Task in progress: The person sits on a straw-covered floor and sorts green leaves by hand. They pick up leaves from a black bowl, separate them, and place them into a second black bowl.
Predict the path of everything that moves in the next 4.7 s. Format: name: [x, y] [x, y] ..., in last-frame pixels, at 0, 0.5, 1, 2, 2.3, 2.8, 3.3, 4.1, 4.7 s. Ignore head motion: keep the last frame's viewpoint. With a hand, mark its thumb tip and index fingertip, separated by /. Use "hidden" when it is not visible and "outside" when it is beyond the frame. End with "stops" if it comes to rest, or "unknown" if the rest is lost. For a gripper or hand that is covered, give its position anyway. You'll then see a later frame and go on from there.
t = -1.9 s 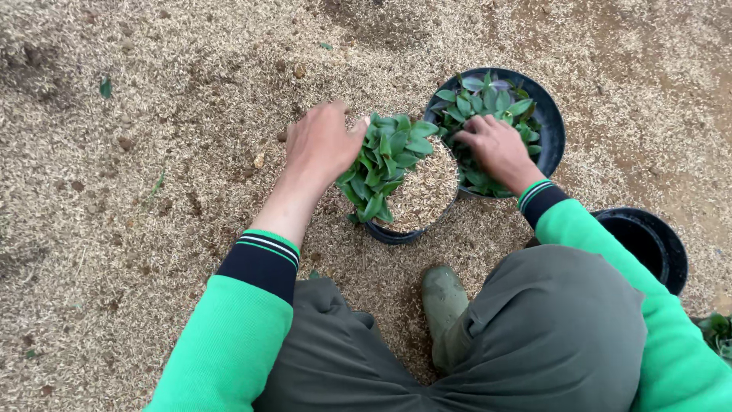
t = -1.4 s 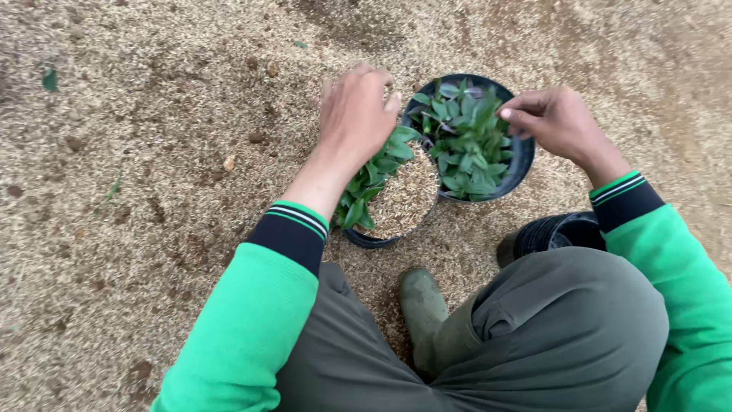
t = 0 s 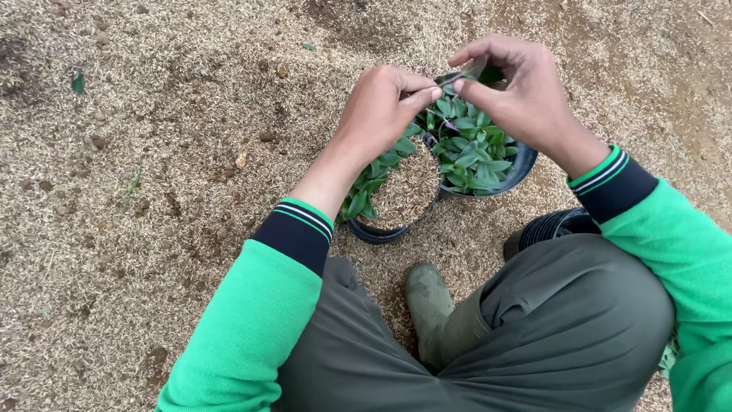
green and purple leafy cutting: [476, 76] [488, 61] [438, 125] [416, 133] [414, 131] [417, 127] [408, 130] [415, 131] hidden
green and purple leafy cutting: hidden hidden hidden hidden hidden hidden hidden [464, 166] [464, 102]
left hand: [437, 94]/[435, 95] [410, 106]/[410, 109] [400, 128]/[396, 129] [399, 129]/[396, 128] [399, 129]/[397, 127] [399, 127]/[395, 128] [400, 134]/[393, 135] [395, 113]/[391, 123] [450, 137]/[443, 121]
right hand: [454, 87]/[450, 64] [461, 71]/[464, 66] [428, 131]/[431, 117] [412, 142]/[414, 129] [411, 136]/[414, 125] [415, 133]/[412, 125] [405, 133]/[406, 123] [452, 163]/[451, 152] [482, 98]/[481, 96]

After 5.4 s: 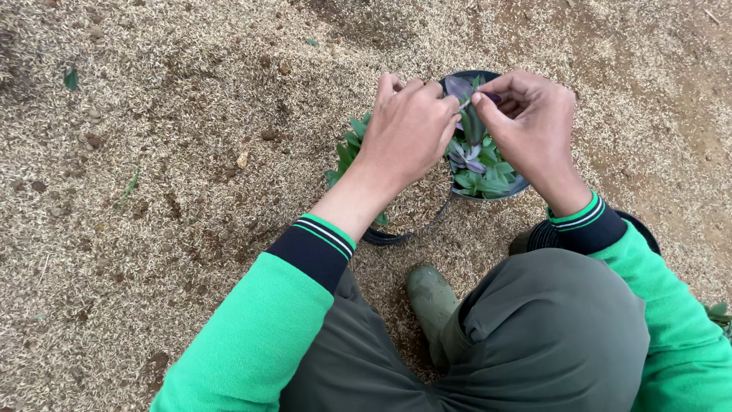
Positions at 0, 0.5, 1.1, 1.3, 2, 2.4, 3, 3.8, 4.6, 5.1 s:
green and purple leafy cutting: [470, 101] [476, 118] [475, 110] [477, 113] [439, 128] [431, 125] [426, 135] [433, 138] [443, 150] [443, 150]
green and purple leafy cutting: hidden hidden hidden hidden hidden hidden hidden hidden [469, 157] [487, 139]
left hand: [459, 115]/[448, 116] [451, 119]/[450, 118] [438, 133]/[439, 129] [407, 132]/[426, 127] [394, 148]/[424, 145] [392, 144]/[418, 146] [392, 146]/[411, 152] [395, 135]/[410, 148] [403, 121]/[417, 126] [414, 116]/[429, 121]
right hand: [477, 94]/[480, 92] [457, 133]/[455, 104] [469, 119]/[469, 104] [466, 128]/[466, 117] [437, 142]/[442, 119] [434, 138]/[441, 111] [427, 146]/[428, 117] [433, 155]/[435, 118] [453, 153]/[457, 141] [488, 123]/[479, 118]

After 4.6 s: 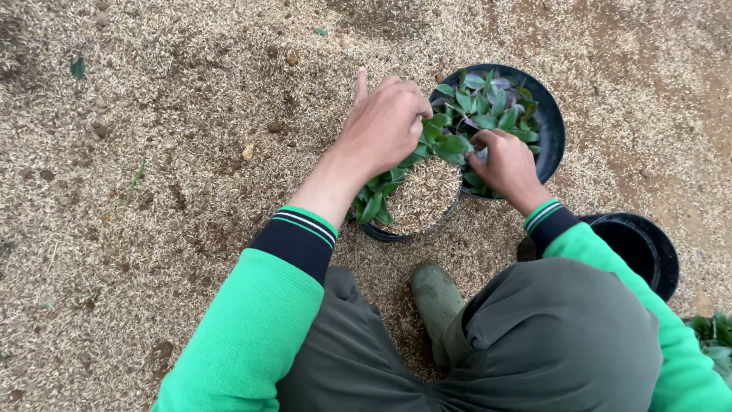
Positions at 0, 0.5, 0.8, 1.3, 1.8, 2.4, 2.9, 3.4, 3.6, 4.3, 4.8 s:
green and purple leafy cutting: [479, 153] [498, 136] [478, 131] [480, 119] [482, 117] [477, 139] [449, 146] [451, 150] [447, 160] [440, 159] [450, 153]
left hand: [412, 115]/[426, 121] [424, 111]/[438, 116] [468, 128]/[462, 118] [462, 123]/[457, 120] [454, 118]/[452, 123] [443, 146]/[438, 146] [419, 154]/[428, 151] [423, 151]/[428, 153] [427, 155]/[427, 154] [425, 152]/[422, 152] [438, 128]/[428, 135]
right hand: [463, 150]/[467, 137] [500, 119]/[491, 114] [484, 125]/[476, 110] [471, 129]/[475, 102] [478, 128]/[477, 106] [474, 147]/[474, 135] [457, 161]/[458, 153] [455, 155]/[451, 142] [459, 157]/[453, 145] [447, 157]/[447, 147] [485, 153]/[466, 144]

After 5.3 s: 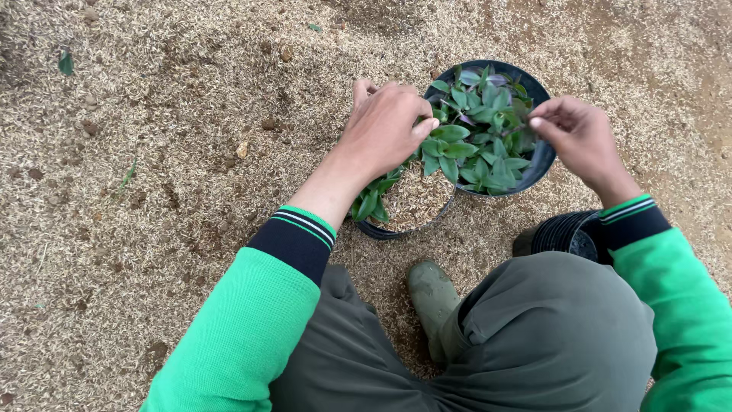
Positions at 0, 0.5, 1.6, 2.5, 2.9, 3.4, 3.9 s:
green and purple leafy cutting: [520, 126] [496, 112] [515, 119] [475, 161] [462, 170] [452, 175] [449, 171]
left hand: [436, 123]/[430, 127] [464, 134]/[460, 127] [470, 119]/[472, 115] [423, 170]/[416, 158] [420, 154]/[423, 146] [419, 135]/[423, 136] [417, 137]/[419, 132]
right hand: [523, 114]/[519, 107] [521, 99]/[517, 90] [495, 133]/[487, 111] [472, 166]/[466, 153] [483, 167]/[450, 152] [473, 171]/[445, 163] [467, 168]/[443, 157]

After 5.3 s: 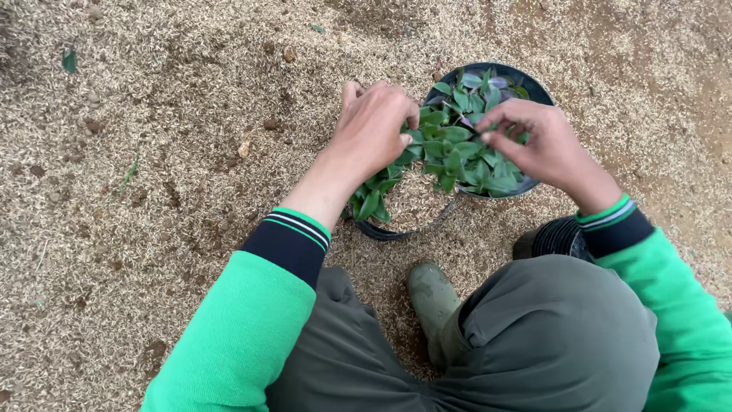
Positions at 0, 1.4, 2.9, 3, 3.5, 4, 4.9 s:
green and purple leafy cutting: [485, 138] [468, 85] [475, 130] [472, 125] [447, 141] [431, 144] [427, 144]
left hand: [408, 140]/[410, 136] [460, 128]/[444, 128] [448, 137]/[436, 146] [444, 144]/[438, 145] [404, 144]/[427, 141] [400, 137]/[427, 136] [379, 111]/[415, 101]
right hand: [479, 142]/[474, 126] [463, 97]/[470, 88] [468, 143]/[469, 127] [470, 135]/[470, 120] [448, 158]/[448, 121] [445, 159]/[436, 129] [438, 170]/[427, 126]

